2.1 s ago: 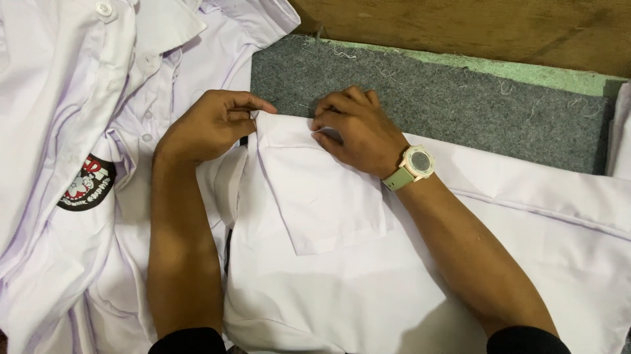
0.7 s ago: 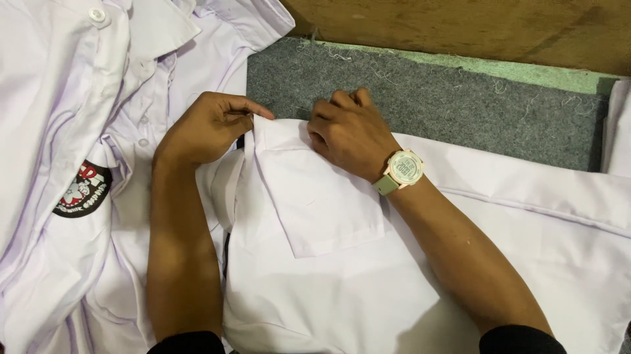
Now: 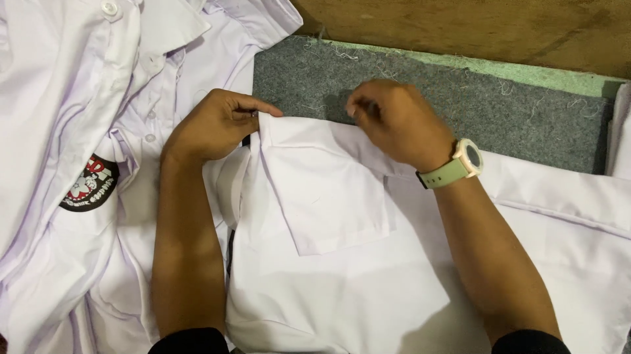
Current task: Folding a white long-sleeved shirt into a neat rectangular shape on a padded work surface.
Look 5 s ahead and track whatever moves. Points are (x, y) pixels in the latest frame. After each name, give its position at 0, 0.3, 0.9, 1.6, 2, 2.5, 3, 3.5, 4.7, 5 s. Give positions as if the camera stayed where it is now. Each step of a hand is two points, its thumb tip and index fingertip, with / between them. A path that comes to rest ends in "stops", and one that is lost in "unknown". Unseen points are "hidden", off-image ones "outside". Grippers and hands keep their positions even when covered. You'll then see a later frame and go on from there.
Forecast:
left hand: (265, 124)/(282, 116) (265, 124)/(280, 116) (261, 125)/(277, 116) (258, 111)/(272, 105) (265, 99)/(267, 86) (339, 246)/(365, 239) (353, 194)/(360, 157) (315, 228)/(332, 125) (266, 92)/(267, 99) (253, 102)/(258, 86)
right hand: (357, 113)/(350, 109) (327, 187)/(325, 182) (360, 107)/(361, 115) (312, 141)/(315, 116) (331, 139)/(329, 112) (393, 179)/(380, 157) (379, 203)/(372, 160) (377, 221)/(375, 158) (328, 199)/(331, 194) (349, 155)/(349, 134)

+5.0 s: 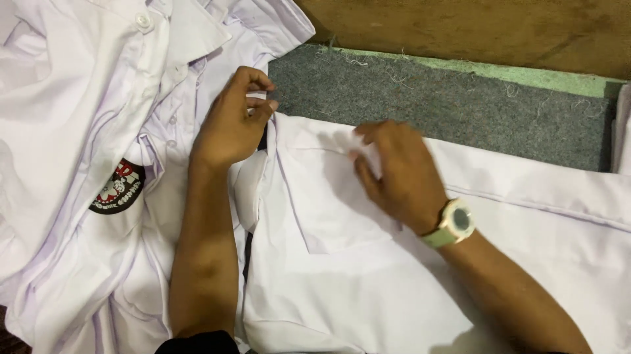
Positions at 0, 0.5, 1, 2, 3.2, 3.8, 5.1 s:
white shirt: (449, 260) (443, 257) (451, 263) (440, 258) (445, 262) (434, 255) (433, 249)
left hand: (267, 107)/(272, 91) (281, 122)/(282, 110) (289, 123)/(283, 100) (366, 148)/(336, 118) (542, 218)/(555, 168) (539, 225)/(548, 177) (493, 181)/(490, 163)
right hand: (361, 156)/(361, 136) (298, 258)/(297, 200) (336, 172)/(348, 126) (508, 195)/(538, 149) outside outside outside

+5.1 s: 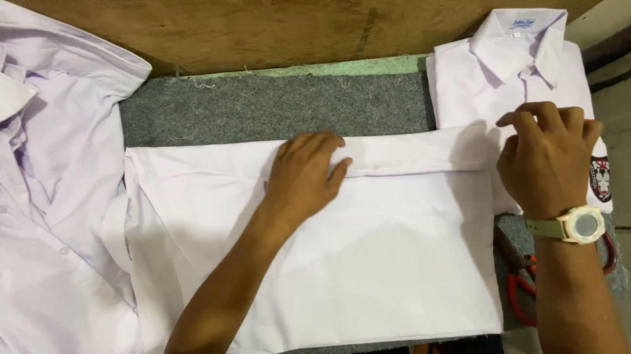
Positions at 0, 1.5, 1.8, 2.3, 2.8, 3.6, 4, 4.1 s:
white shirt: (317, 236) (325, 240) (325, 236) (325, 237) (329, 246) (326, 239) stops
left hand: (343, 162)/(339, 147) (198, 128)/(162, 110) (197, 127)/(162, 111) (187, 121)/(147, 110) (168, 110)/(127, 90) (190, 115)/(153, 105) (163, 107)/(126, 105) (152, 104)/(121, 105)
right hand: (515, 131)/(501, 122) (263, 166)/(274, 123) (366, 151)/(382, 108) (410, 148)/(428, 100) (394, 144)/(415, 91) (376, 148)/(395, 105) (385, 147)/(405, 105) (385, 146)/(405, 105)

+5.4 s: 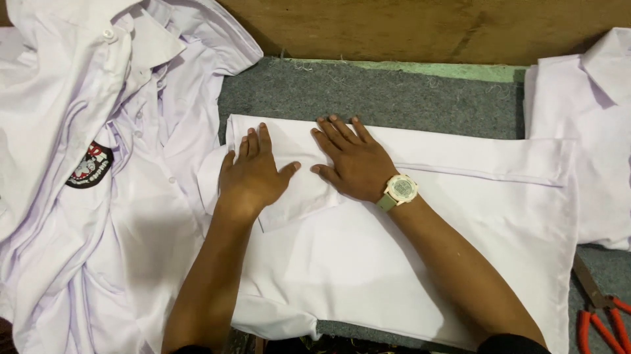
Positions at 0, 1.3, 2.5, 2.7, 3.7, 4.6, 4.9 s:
white shirt: (399, 231) (387, 218) (389, 216) (386, 209) (379, 214) (392, 215) (388, 226)
left hand: (296, 165)/(265, 129) (321, 203)/(303, 135) (315, 196)/(298, 133) (311, 188)/(303, 138) (308, 218)/(313, 211) (309, 216)/(305, 226) (319, 110)/(289, 58)
right hand: (313, 170)/(314, 134) (323, 178)/(324, 140) (324, 187)/(325, 141) (325, 188)/(326, 142) (322, 183)/(325, 140) (324, 185)/(327, 141) (328, 185)/(324, 136)

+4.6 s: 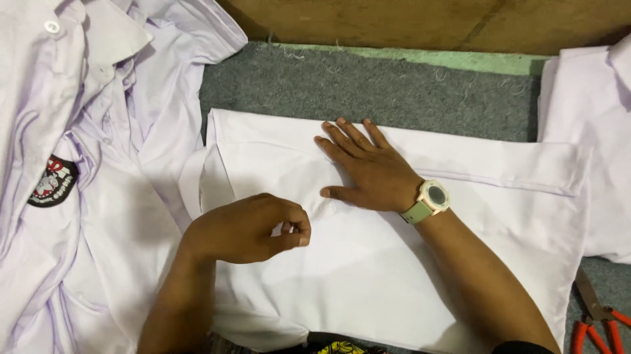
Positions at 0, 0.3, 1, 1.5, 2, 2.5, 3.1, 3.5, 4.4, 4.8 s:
white shirt: (389, 234) (382, 241) (376, 235) (377, 238) (384, 233) (374, 232) (364, 232) (366, 229) (374, 234) (375, 233)
left hand: (301, 238)/(297, 248) (312, 120)/(277, 59) (298, 125)/(258, 105) (268, 101)/(223, 87) (296, 105)/(260, 70) (275, 89)/(242, 67) (266, 80)/(227, 63) (295, 89)/(266, 55) (263, 108)/(231, 93) (269, 116)/(232, 89)
right hand: (318, 197)/(321, 146) (322, 197)/(318, 142) (446, 174)/(465, 133) (477, 181)/(507, 132) (422, 162)/(448, 111) (319, 160)/(326, 109) (464, 177)/(481, 123) (418, 208)/(427, 151) (470, 181)/(490, 136) (479, 185)/(498, 139)

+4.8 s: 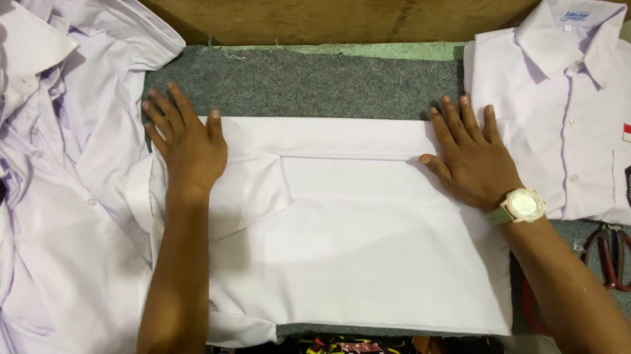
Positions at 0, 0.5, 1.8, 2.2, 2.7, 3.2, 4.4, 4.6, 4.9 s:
white shirt: (335, 220) (348, 221) (334, 216) (333, 210) (331, 206) (331, 205) (332, 202) (335, 201) (338, 198)
left hand: (211, 115)/(170, 91) (241, 297)/(231, 252) outside/(162, 335) (144, 309)/(124, 271) (152, 247)/(137, 230) (160, 233)/(166, 204) (157, 204)/(155, 190) (153, 236)/(144, 227) (168, 265)/(150, 254)
right hand: (420, 161)/(433, 117) (421, 296)/(431, 245) (501, 302)/(499, 291) (503, 285)/(498, 272) (497, 267)/(493, 253) (492, 264)/(486, 250) (485, 255)/(489, 243) (413, 271)/(412, 253) (294, 273)/(298, 242)

